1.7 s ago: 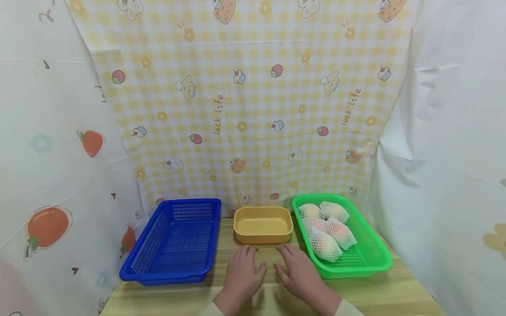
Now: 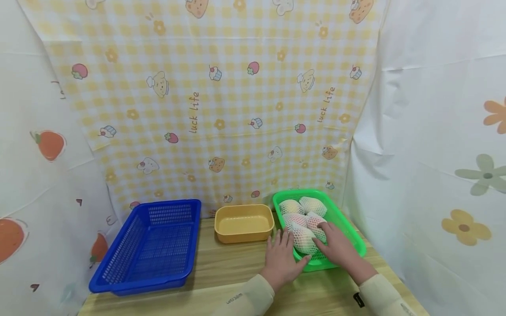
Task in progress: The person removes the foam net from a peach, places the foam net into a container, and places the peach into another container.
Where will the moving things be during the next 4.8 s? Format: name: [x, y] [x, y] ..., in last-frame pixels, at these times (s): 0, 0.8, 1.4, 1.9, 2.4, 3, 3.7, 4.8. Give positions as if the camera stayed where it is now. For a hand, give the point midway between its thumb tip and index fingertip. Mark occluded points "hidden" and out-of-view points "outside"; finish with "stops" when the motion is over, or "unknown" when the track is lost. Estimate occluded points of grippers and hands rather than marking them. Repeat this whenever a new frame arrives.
pale yellow-pink peach: [304, 241] [302, 239] [299, 239] [298, 238] [302, 234] [308, 227] [297, 227] [253, 247]
white foam net: [303, 239] [300, 236] [297, 236] [296, 236] [301, 232] [306, 225] [295, 226] [251, 246]
right hand: [313, 235] [300, 237] [298, 240] [299, 241] [303, 236] [307, 228] [295, 229] [251, 250]

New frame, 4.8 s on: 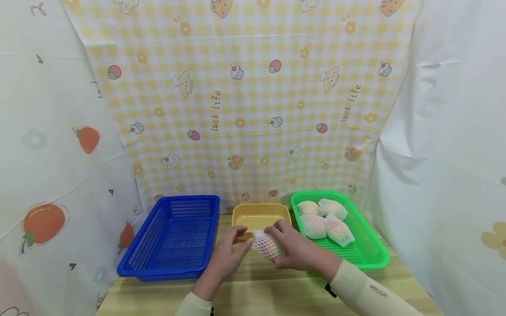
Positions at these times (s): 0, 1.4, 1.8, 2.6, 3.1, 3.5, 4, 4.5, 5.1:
pale yellow-pink peach: [269, 246] [261, 266] [265, 264] [268, 263] [266, 263] [267, 263] [269, 254] stops
white foam net: [267, 245] [260, 265] [264, 264] [267, 263] [265, 263] [265, 262] [267, 253] stops
left hand: [248, 235] [246, 238] [247, 239] [249, 243] [247, 247] [248, 247] [243, 250] [253, 253] [254, 252]
right hand: [266, 249] [259, 267] [264, 257] [272, 257] [265, 260] [263, 262] [265, 253] [262, 253] [260, 254]

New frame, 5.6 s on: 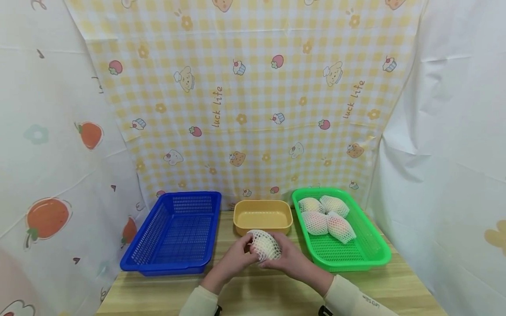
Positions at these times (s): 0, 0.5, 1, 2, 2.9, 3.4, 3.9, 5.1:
pale yellow-pink peach: [264, 248] [262, 247] [257, 246] [250, 244] [247, 244] stops
white foam net: [266, 246] [265, 245] [266, 245] [266, 245] [262, 206] [259, 199] [263, 204] [263, 221]
left hand: [258, 251] [257, 248] [253, 247] [250, 241] [248, 241] [246, 241] stops
right hand: [258, 251] [257, 251] [261, 248] [270, 244] [270, 203] [266, 197] [269, 196] [268, 224]

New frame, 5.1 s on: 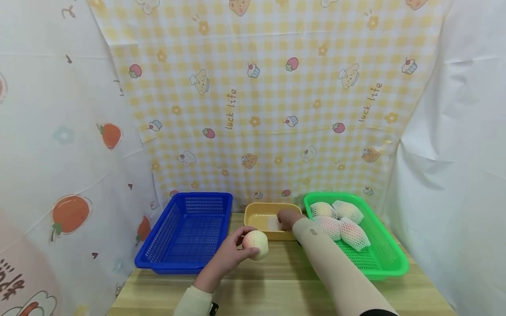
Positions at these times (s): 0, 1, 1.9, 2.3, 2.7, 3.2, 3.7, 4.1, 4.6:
pale yellow-pink peach: [255, 244] [255, 241] [258, 241] [258, 241] [250, 236] [225, 222] [207, 215] [196, 209] [190, 204]
left hand: [255, 241] [257, 238] [258, 239] [258, 239] [250, 235] [226, 221] [207, 213] [196, 207] [188, 201]
right hand: [279, 228] [273, 220] [275, 238] [277, 240] [277, 245] [278, 247] [277, 251] [278, 253] [279, 255]

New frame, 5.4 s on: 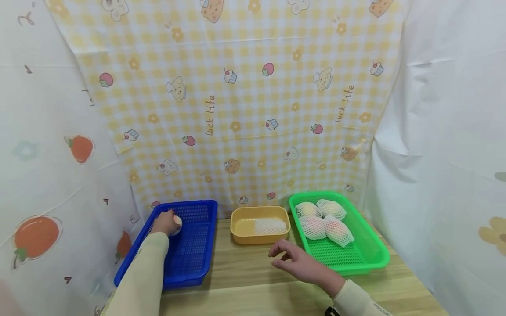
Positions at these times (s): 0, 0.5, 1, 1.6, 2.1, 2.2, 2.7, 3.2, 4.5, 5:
left hand: [172, 222] [168, 221] [169, 220] [184, 209] [219, 226] [228, 234] [255, 260] [262, 260] [313, 251] [322, 253]
right hand: [268, 260] [271, 261] [270, 262] [271, 263] [272, 263] [272, 263] [276, 264] [281, 260] [324, 241] [328, 239]

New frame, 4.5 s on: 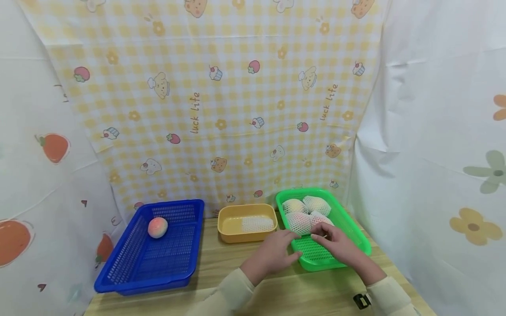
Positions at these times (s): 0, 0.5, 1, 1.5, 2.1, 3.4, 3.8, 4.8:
left hand: [299, 247] [308, 249] [308, 251] stops
right hand: [310, 237] [313, 235] [316, 233] [323, 220] [320, 214] [317, 226] [316, 224] [322, 214]

